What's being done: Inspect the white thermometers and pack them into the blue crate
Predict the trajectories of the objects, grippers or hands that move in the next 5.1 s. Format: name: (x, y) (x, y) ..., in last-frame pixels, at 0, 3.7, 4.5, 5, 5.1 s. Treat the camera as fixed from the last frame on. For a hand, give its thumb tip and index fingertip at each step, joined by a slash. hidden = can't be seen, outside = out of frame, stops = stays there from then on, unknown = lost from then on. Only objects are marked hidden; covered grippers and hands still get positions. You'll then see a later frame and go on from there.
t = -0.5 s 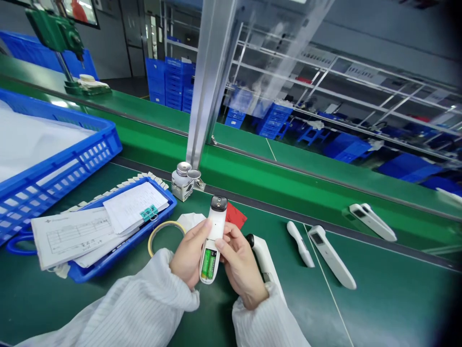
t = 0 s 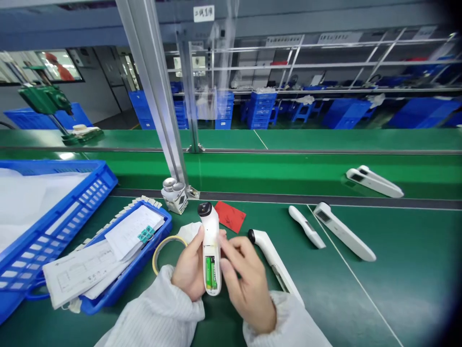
white thermometer: hidden (253, 244) (283, 294) (275, 279) (268, 276)
white thermometer: hidden (306, 258) (321, 310) (316, 296) (328, 305)
left hand: (205, 226)/(222, 229) (264, 238)/(257, 229) (285, 315)/(304, 297) (279, 294)/(287, 277) (275, 282)/(280, 274)
right hand: (224, 253)/(215, 233) (304, 259)/(280, 243) (298, 316)/(291, 302) (298, 308)/(291, 295) (319, 307)/(304, 289)

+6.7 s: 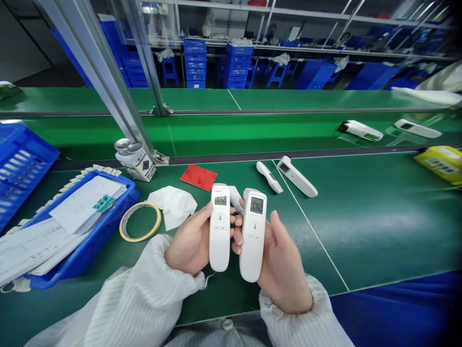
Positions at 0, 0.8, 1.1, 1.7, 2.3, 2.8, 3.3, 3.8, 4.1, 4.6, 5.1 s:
white thermometer: (253, 235) (249, 236) (249, 236) (251, 240) (251, 242) (249, 237) (251, 236) (264, 231) (260, 230) (255, 230) (251, 237)
left hand: (217, 200)/(238, 211) (216, 201)/(230, 214) (217, 202)/(232, 218) (216, 202)/(232, 219) (217, 203)/(233, 221) (209, 199)/(228, 213) (220, 203)/(222, 212) (215, 203)/(240, 209) (214, 202)/(243, 210) (212, 202)/(234, 211) (213, 202)/(237, 223)
right hand: (270, 207)/(242, 202) (253, 220)/(239, 208) (252, 219)/(237, 207) (255, 225)/(238, 212) (252, 232)/(237, 218) (253, 225)/(237, 212) (256, 220)/(244, 212) (292, 216)/(259, 212) (290, 215)/(254, 213) (285, 215)/(248, 207) (251, 245)/(275, 197)

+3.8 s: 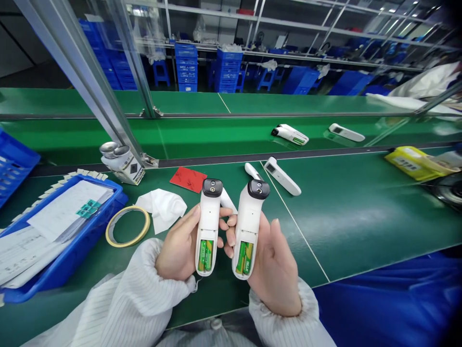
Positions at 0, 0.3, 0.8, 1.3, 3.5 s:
white thermometer: (209, 227) (208, 226) (207, 226) (203, 234) (203, 207)
white thermometer: (248, 229) (244, 228) (239, 229) (234, 235) (232, 234)
left hand: (202, 205)/(226, 209) (201, 203)/(229, 210) (200, 204)/(221, 211) (201, 203)/(223, 223) (184, 196)/(186, 187)
right hand: (273, 213)/(242, 211) (271, 213)/(238, 212) (266, 213)/(233, 206) (234, 243)/(256, 196) (241, 241)/(238, 227)

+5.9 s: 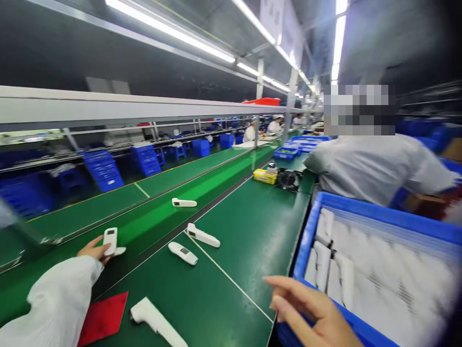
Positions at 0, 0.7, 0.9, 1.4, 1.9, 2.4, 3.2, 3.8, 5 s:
white thermometer: (110, 241) (154, 316) (140, 339) outside outside outside outside outside outside
white thermometer: (118, 252) (193, 314) (181, 344) (164, 334) (170, 336) outside outside outside outside
left hand: (117, 233)/(117, 236) (169, 332)/(154, 284) (163, 321)/(169, 304) outside/(151, 331) outside outside outside outside outside
right hand: (272, 297)/(263, 282) (191, 285)/(175, 282) (174, 311)/(163, 307) outside/(141, 338) (162, 321)/(155, 309) (165, 309)/(132, 337) (161, 321)/(144, 326) (146, 341)/outside (172, 308)/(138, 344)

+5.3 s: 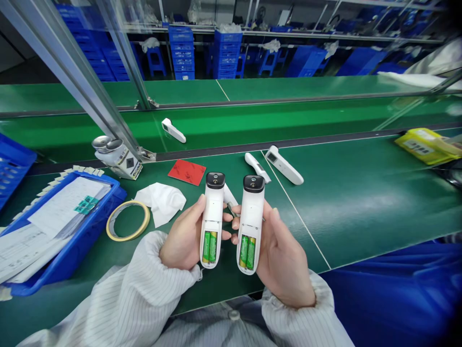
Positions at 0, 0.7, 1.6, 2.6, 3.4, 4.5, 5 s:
white thermometer: (212, 220) (205, 225) (192, 193) (74, 186) (150, 192) (202, 210) (238, 236)
white thermometer: (250, 225) (254, 229) (214, 219) (95, 205) (163, 242) (215, 270) (258, 212)
white thermometer: (174, 130) (174, 130) (174, 130) (124, 131) (240, 177) stops
left hand: (208, 195)/(229, 205) (213, 194)/(220, 190) (168, 175)/(178, 172) (24, 179)/(68, 167) (117, 173)/(158, 171) (172, 155)/(207, 161) (303, 240)/(259, 179)
right hand: (270, 202)/(245, 195) (257, 223)/(267, 191) (271, 200)/(246, 198) (145, 133)/(149, 132) (255, 189)/(256, 193) unknown

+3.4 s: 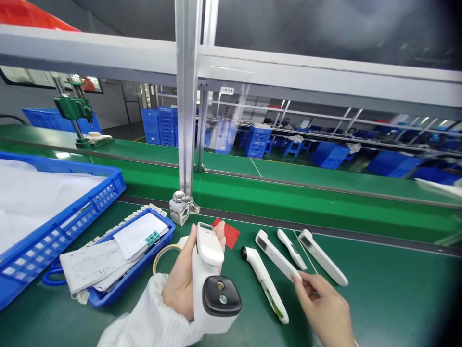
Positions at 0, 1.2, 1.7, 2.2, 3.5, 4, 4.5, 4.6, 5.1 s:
white thermometer: (209, 246) (261, 278) (284, 320) outside hidden hidden hidden hidden hidden
white thermometer: (213, 299) (273, 342) (303, 301) (345, 343) hidden hidden hidden hidden hidden
white thermometer: (278, 256) (279, 257) (279, 257) (279, 257) (279, 257) (279, 257) (279, 257) (279, 257) (265, 241)
white thermometer: (265, 282) (265, 282) (265, 282) (265, 282) (265, 282) (265, 282) (265, 282) (265, 282) (270, 253)
left hand: (198, 226)/(215, 229) (250, 232)/(264, 239) (352, 341)/(305, 267) outside/(330, 286) unknown

